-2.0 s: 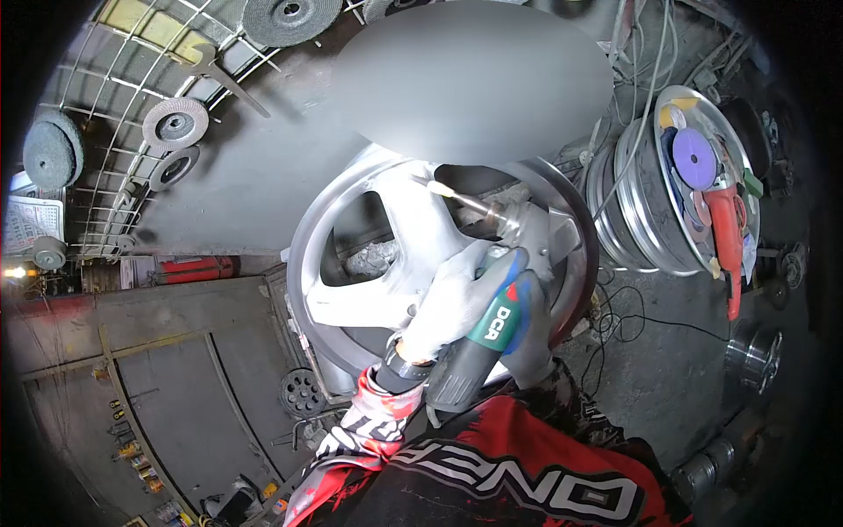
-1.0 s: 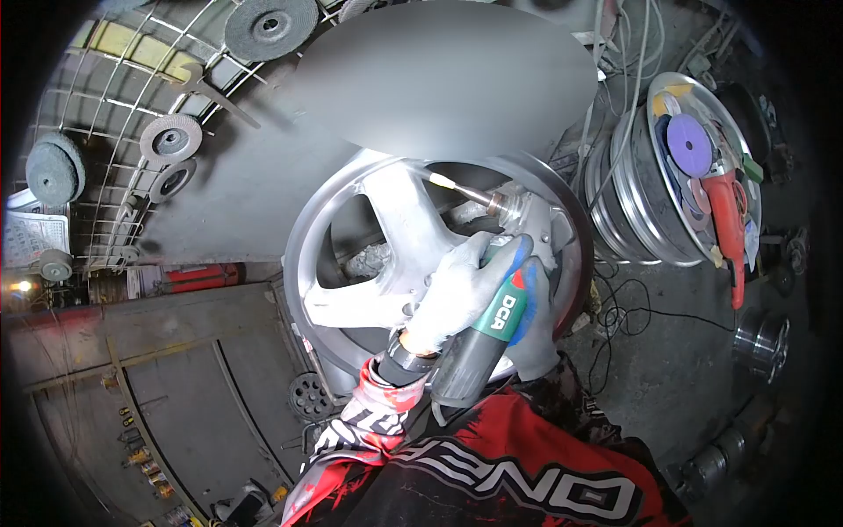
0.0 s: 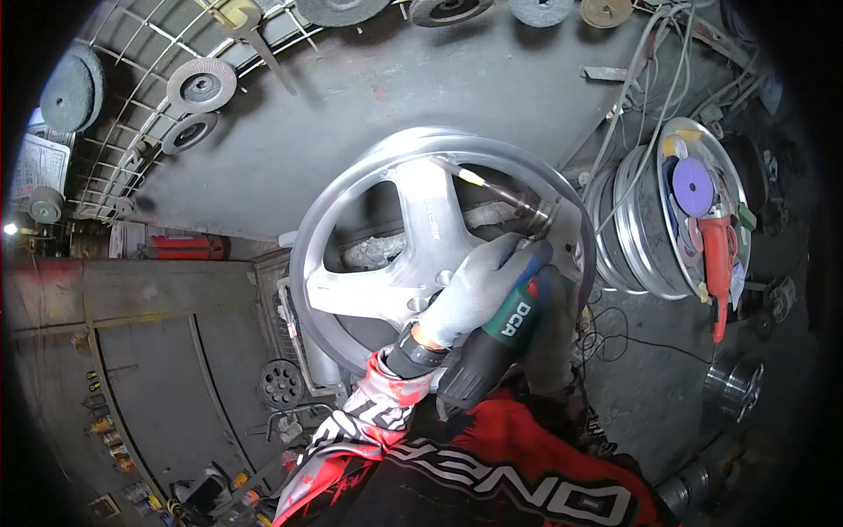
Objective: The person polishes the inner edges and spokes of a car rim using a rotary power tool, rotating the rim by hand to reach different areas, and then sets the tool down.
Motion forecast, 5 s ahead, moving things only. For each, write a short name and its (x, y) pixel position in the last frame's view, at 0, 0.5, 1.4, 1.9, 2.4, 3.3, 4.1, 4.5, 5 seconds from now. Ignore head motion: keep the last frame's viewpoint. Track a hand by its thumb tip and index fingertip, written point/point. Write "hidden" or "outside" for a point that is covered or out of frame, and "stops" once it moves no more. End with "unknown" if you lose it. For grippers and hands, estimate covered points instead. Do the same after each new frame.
green and black DCA angle grinder: (515, 314) (501, 308) (597, 374) (601, 375) (571, 325) (534, 298) (547, 302) stops
left hand: (532, 265)/(532, 252) (513, 268)/(514, 246) (332, 226)/(309, 230) (317, 277)/(310, 288) (355, 355)/(345, 354) (543, 238)/(534, 242) (555, 245)/(539, 247) (547, 237)/(538, 242) (546, 235)/(536, 234)
right hand: (536, 275)/(544, 246) (500, 289)/(514, 255) (642, 355)/(606, 335) (657, 357)/(610, 330) (624, 298)/(570, 271) (571, 253)/(532, 239) (581, 257)/(550, 232) (573, 254)/(543, 226) (574, 249)/(541, 223)

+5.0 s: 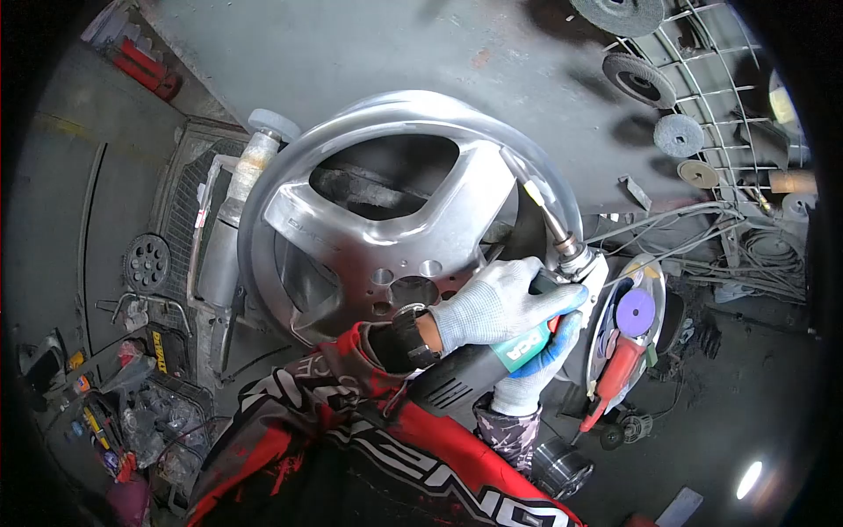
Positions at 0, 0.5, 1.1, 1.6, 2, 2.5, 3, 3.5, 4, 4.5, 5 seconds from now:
green and black DCA angle grinder: (523, 341) (525, 343) (523, 342) (526, 343) (527, 342) (522, 340) (519, 336) (521, 340) (502, 333) (492, 333) (492, 334)
left hand: (565, 294)/(543, 283) (567, 301)/(530, 290) (563, 304)/(541, 289) (570, 297)/(550, 294) (570, 297)/(546, 290) (566, 293)/(544, 286) (560, 293)/(543, 284) (565, 301)/(547, 291) (548, 286)/(525, 284) (535, 305)/(517, 282) (533, 306)/(510, 283)
right hand: (572, 317)/(556, 279) (570, 324)/(558, 284) (569, 319)/(553, 284) (569, 320)/(554, 288) (572, 320)/(559, 288) (568, 317)/(554, 282) (565, 312)/(549, 280) (571, 320)/(554, 283) (552, 307)/(529, 275) (540, 307)/(514, 269) (539, 310)/(508, 273)

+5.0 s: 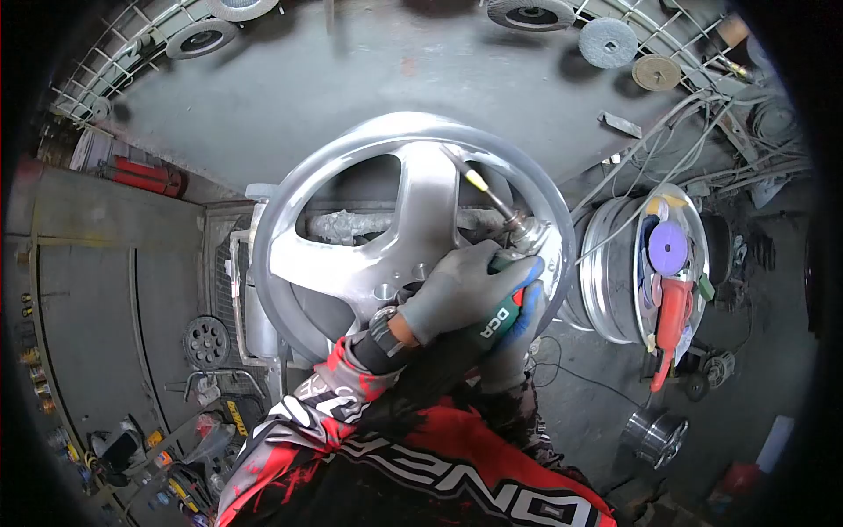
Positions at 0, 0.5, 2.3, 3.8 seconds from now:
green and black DCA angle grinder: (497, 316) (492, 317) (566, 403) (685, 306)
left hand: (526, 277)/(503, 261) (526, 274)/(499, 262) (515, 443)/(528, 422) (523, 401)/(509, 386)
right hand: (535, 279)/(497, 253) (533, 283)/(499, 259) (602, 391)/(580, 354) (688, 304)/(687, 292)

